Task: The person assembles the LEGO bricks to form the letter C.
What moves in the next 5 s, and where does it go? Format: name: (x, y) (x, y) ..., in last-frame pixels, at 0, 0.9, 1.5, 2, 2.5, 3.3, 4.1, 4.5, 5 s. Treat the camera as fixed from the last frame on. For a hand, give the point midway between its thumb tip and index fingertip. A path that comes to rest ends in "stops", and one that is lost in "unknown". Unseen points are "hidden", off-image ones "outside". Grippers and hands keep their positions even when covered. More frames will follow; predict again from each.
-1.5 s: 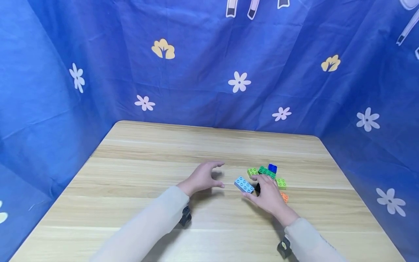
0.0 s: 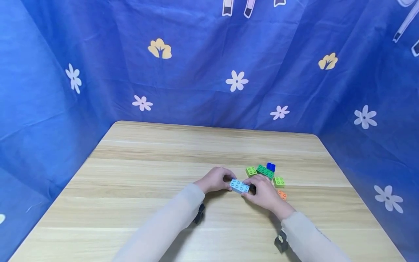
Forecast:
light blue long brick: (240, 187) (218, 192) (213, 197) stops
orange square brick: (283, 195) (283, 195) (283, 195) (283, 195) (283, 195) (283, 195) (282, 197) (282, 197) (276, 187)
left hand: (223, 186) (201, 193) (195, 200) stops
right hand: (232, 189) (211, 195) (206, 200) (206, 201) (217, 194) (259, 191) (271, 200) (274, 201) (268, 189)

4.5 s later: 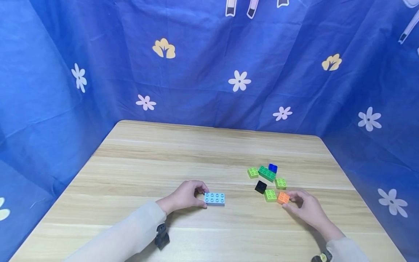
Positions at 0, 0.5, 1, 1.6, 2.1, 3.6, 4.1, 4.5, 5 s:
orange square brick: (283, 198) (277, 187) (252, 183) (227, 188) (212, 193) (204, 195) stops
right hand: (275, 201) (269, 190) (243, 185) (217, 190) (202, 195) (195, 197) (195, 197) (195, 197) (214, 190)

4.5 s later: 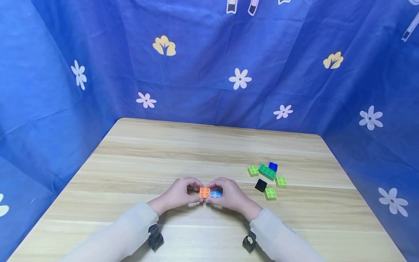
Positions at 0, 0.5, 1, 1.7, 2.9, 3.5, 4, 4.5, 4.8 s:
lime green square brick: (270, 194) (270, 194) (270, 194) (270, 193) (244, 193) (227, 192) stops
right hand: (195, 195) (214, 189) (241, 187) (258, 194) (234, 194) (217, 195) (214, 196) (214, 196) (218, 192)

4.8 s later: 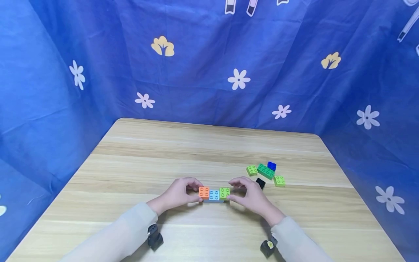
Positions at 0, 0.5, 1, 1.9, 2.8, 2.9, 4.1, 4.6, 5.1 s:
black square brick: (260, 183) (260, 183) (260, 184) (256, 180) (219, 181) (217, 182) (204, 189) stops
right hand: (217, 191) (238, 183) (248, 183) (246, 181) (208, 183) (206, 184) (192, 192) stops

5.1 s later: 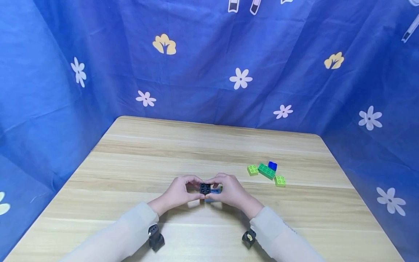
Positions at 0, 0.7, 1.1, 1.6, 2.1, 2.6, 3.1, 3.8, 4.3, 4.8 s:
lime green square brick: (280, 180) (280, 180) (280, 180) (280, 180) (280, 180) (280, 181) (275, 180) (249, 180) (225, 178) (207, 184)
right hand: (193, 191) (205, 184) (231, 176) (257, 174) (267, 178) (269, 182) (265, 181) (237, 181) (213, 180) (196, 186)

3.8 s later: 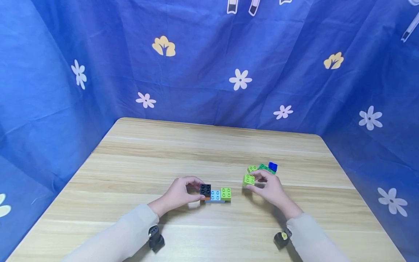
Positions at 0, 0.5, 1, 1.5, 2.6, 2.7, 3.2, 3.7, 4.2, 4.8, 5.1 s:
lime green square brick: (249, 180) (225, 179) (207, 185) stops
lime green square brick: (253, 169) (253, 169) (253, 169) (253, 169) (253, 169) (253, 169) (253, 169) (253, 169) (253, 170) (249, 171) (241, 171)
right hand: (237, 182) (213, 181) (196, 187) (194, 189) (194, 190) (193, 189) (213, 174) (239, 170) (241, 171) (239, 172) (231, 172)

